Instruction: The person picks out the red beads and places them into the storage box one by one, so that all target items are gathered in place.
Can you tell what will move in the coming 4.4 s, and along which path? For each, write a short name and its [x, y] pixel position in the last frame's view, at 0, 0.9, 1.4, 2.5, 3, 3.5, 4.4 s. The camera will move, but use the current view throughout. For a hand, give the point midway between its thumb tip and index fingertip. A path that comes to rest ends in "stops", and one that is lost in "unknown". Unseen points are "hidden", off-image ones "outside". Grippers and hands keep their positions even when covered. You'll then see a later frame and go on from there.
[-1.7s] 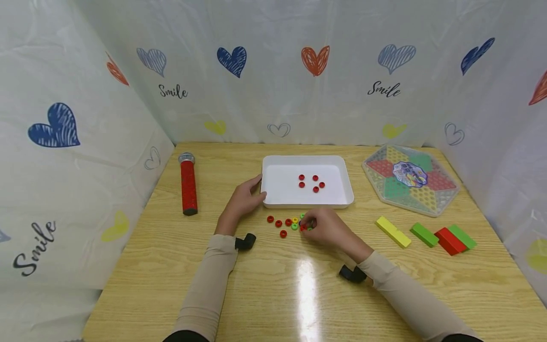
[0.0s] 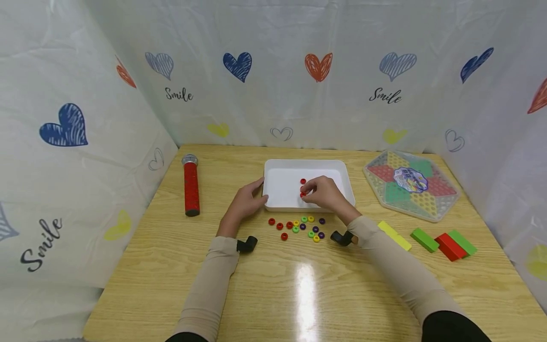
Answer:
red bead: [284, 237] [284, 237] [284, 237] [284, 235] [284, 235] [284, 222] [280, 198]
right hand: [300, 197] [301, 199] [296, 200] [280, 238] [280, 239] [280, 226] [275, 199]

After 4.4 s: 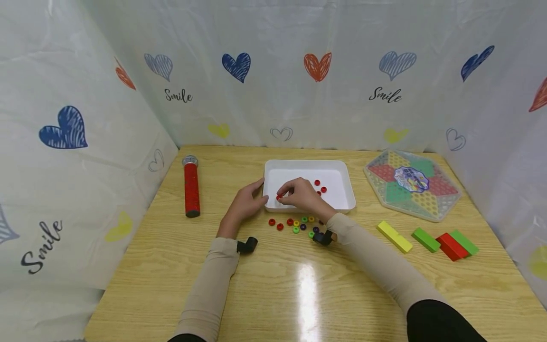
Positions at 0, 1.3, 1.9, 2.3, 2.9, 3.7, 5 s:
red bead: [280, 227] [280, 227] [280, 227] [280, 227] [280, 226] [282, 209] [288, 191]
right hand: [275, 200] [277, 205] [276, 215] [275, 227] [275, 230] [279, 211] [285, 193]

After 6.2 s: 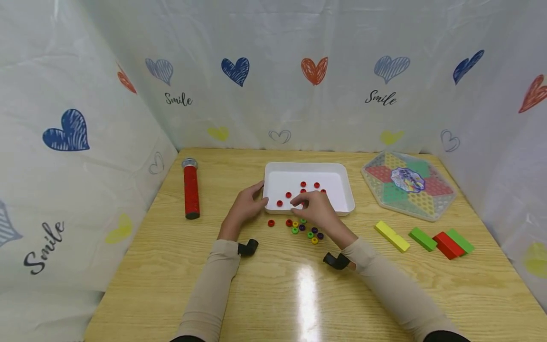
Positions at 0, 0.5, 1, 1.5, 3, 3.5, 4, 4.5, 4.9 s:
red bead: [289, 222] [289, 222] [289, 222] [289, 221] [292, 181] [290, 185] stops
right hand: [289, 209] [288, 223] [285, 225] [284, 223] [287, 184] [285, 187] [288, 185] [283, 188] [274, 203]

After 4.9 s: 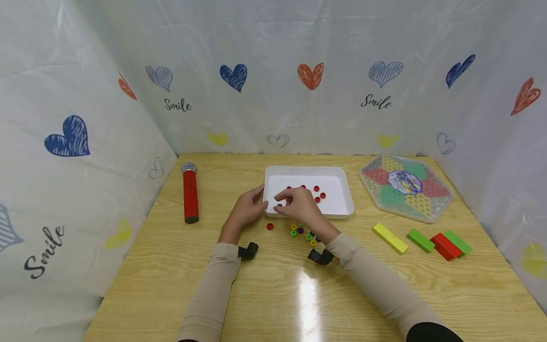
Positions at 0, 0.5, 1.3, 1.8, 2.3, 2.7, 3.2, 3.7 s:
red bead: [270, 226] [270, 226] [269, 227] [270, 227] [269, 227] [276, 212] [290, 194] [297, 191]
right hand: [272, 206] [266, 223] [264, 229] [266, 228] [265, 227] [273, 212] [286, 195] [292, 192]

